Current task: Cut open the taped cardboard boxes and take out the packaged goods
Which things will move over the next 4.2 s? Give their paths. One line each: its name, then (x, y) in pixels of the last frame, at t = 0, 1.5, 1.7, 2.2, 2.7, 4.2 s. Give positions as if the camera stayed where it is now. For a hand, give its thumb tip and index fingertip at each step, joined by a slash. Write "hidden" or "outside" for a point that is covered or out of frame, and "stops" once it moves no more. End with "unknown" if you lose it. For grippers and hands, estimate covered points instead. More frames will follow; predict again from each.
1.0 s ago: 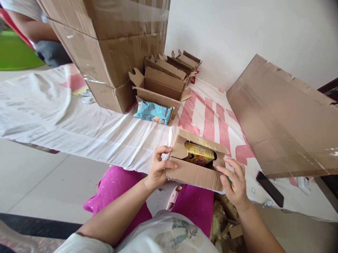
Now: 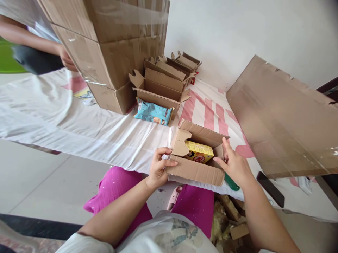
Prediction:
small brown cardboard box: (200, 156) (198, 156) (198, 156) (198, 161) (198, 156) (150, 121)
yellow snack box: (199, 153) (192, 150) (194, 153) (218, 143) (234, 144) (201, 162)
left hand: (177, 166)/(176, 165) (173, 168)/(177, 165) (173, 171)/(177, 167) (173, 177)/(176, 170) (174, 171)/(177, 164) (136, 148)/(127, 141)
right hand: (216, 157)/(222, 139) (199, 157)/(194, 141) (205, 162)/(201, 149) (229, 156)/(236, 141) (241, 161)/(254, 151) (203, 173)/(207, 168)

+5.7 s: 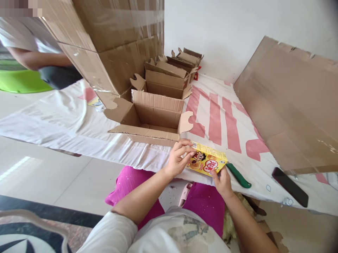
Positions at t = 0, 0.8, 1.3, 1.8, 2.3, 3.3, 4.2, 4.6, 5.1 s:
small brown cardboard box: (153, 121) (153, 121) (153, 121) (153, 121) (153, 121) (153, 121) (153, 121) (153, 121) (157, 115)
yellow snack box: (206, 160) (207, 158) (208, 159) (208, 155) (211, 119) (213, 129) (152, 145) (154, 143) (156, 139)
left hand: (193, 153)/(195, 152) (193, 196)/(198, 194) (195, 177)/(189, 175) (189, 160)/(191, 147) (199, 122)/(197, 116) (206, 136)/(198, 130) (146, 153)/(139, 144) (148, 150)/(141, 141) (148, 146)/(141, 136)
right hand: (212, 171)/(215, 164) (216, 167)/(218, 161) (216, 168)/(217, 161) (211, 170)/(216, 160) (215, 130)/(219, 123) (217, 133)/(220, 128) (196, 166)/(194, 165) stops

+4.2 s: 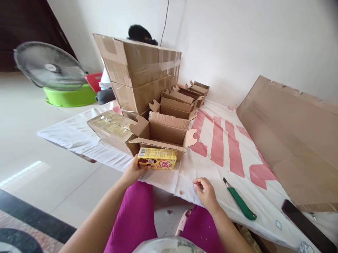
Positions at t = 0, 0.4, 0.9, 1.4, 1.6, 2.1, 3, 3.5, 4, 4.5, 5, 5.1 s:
small brown cardboard box: (164, 136) (164, 136) (166, 132) (169, 128) (170, 126) (170, 123) (170, 119) (169, 114) stops
yellow snack box: (157, 159) (159, 157) (161, 153) (164, 147) (166, 144) (165, 140) (162, 134) (160, 129) stops
small cardboard box with yellowish tape: (112, 131) (112, 131) (112, 131) (112, 131) (112, 131) (112, 131) (112, 131) (112, 131) (112, 131) (165, 153) (204, 169) (209, 171)
left hand: (151, 165)/(147, 157) (153, 164)/(148, 155) (154, 160)/(149, 150) (157, 153)/(152, 144) (160, 150)/(155, 141) unknown
right hand: (196, 185)/(194, 183) (196, 184)/(194, 183) (196, 184)/(193, 184) (196, 184)/(194, 184) (196, 184)/(194, 184) (196, 184)/(194, 184) (196, 184)/(193, 184) (196, 184)/(194, 184) (196, 184)/(194, 184) (196, 184)/(194, 184) (226, 182)/(218, 172) (232, 184)/(223, 173)

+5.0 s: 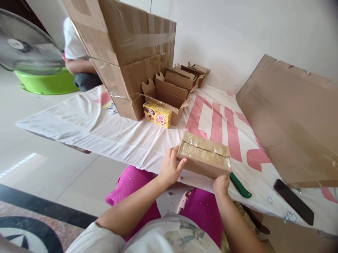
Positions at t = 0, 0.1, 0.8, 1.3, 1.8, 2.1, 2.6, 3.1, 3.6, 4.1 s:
small cardboard box with yellowish tape: (204, 155) (209, 157) (210, 158) (208, 159) (205, 158) (205, 157) (210, 158) (211, 158) (207, 158) (207, 158)
green utility knife: (240, 185) (240, 185) (227, 162) (221, 149) (195, 146) hidden hidden hidden (196, 146) (194, 147)
left hand: (185, 157)/(181, 146) (189, 162)/(186, 151) (189, 157)/(187, 146) (189, 157)/(189, 147) (189, 157)/(189, 145) (190, 156)/(189, 145) (190, 155)/(190, 146) (189, 156)/(190, 149) stops
right hand: (225, 167)/(218, 158) (231, 168)/(222, 159) (233, 177)/(231, 172) (227, 156)/(220, 145) (210, 153)/(197, 144) (216, 156)/(202, 148) (248, 164)/(230, 155) unknown

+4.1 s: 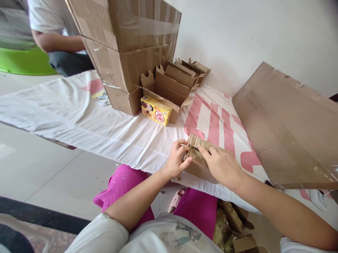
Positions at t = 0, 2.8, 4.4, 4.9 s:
green utility knife: (195, 148) hidden (238, 190) (238, 190)
left hand: (192, 158)/(191, 152) (177, 148)/(179, 150) (177, 177)/(178, 172) (179, 169)/(189, 168)
right hand: (211, 157)/(200, 146) (226, 181)/(224, 175) (254, 189)/(255, 191) (220, 177)/(219, 158)

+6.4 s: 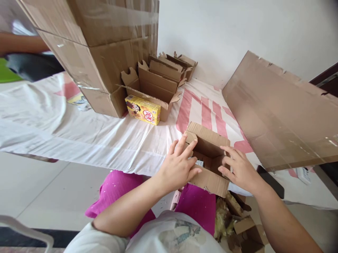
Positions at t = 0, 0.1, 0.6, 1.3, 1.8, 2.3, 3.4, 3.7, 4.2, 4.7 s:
small cardboard box with yellowish tape: (206, 160) (206, 160) (205, 160) (201, 160) (198, 165) (200, 168) (181, 131) (173, 131) stops
green and white carton: (200, 163) (200, 163) (200, 163) (200, 163) (186, 164) (186, 166) (248, 151) (228, 165) (193, 169) (201, 170)
left hand: (201, 170)/(196, 161) (199, 165)/(195, 153) (186, 148)/(184, 146) (179, 146)/(177, 133) (168, 159)/(174, 144) (167, 166)/(174, 151) (147, 124)/(150, 122) (142, 117)/(142, 116) (127, 157)/(126, 154) (185, 173)/(190, 160)
right hand: (219, 167)/(223, 168) (223, 166)/(227, 168) (232, 171)/(229, 165) (219, 160)/(216, 155) (200, 172)/(199, 166) (197, 172)/(191, 160) (248, 155)/(248, 148) (222, 162)/(225, 155) (190, 175)/(188, 160) (203, 178)/(207, 161)

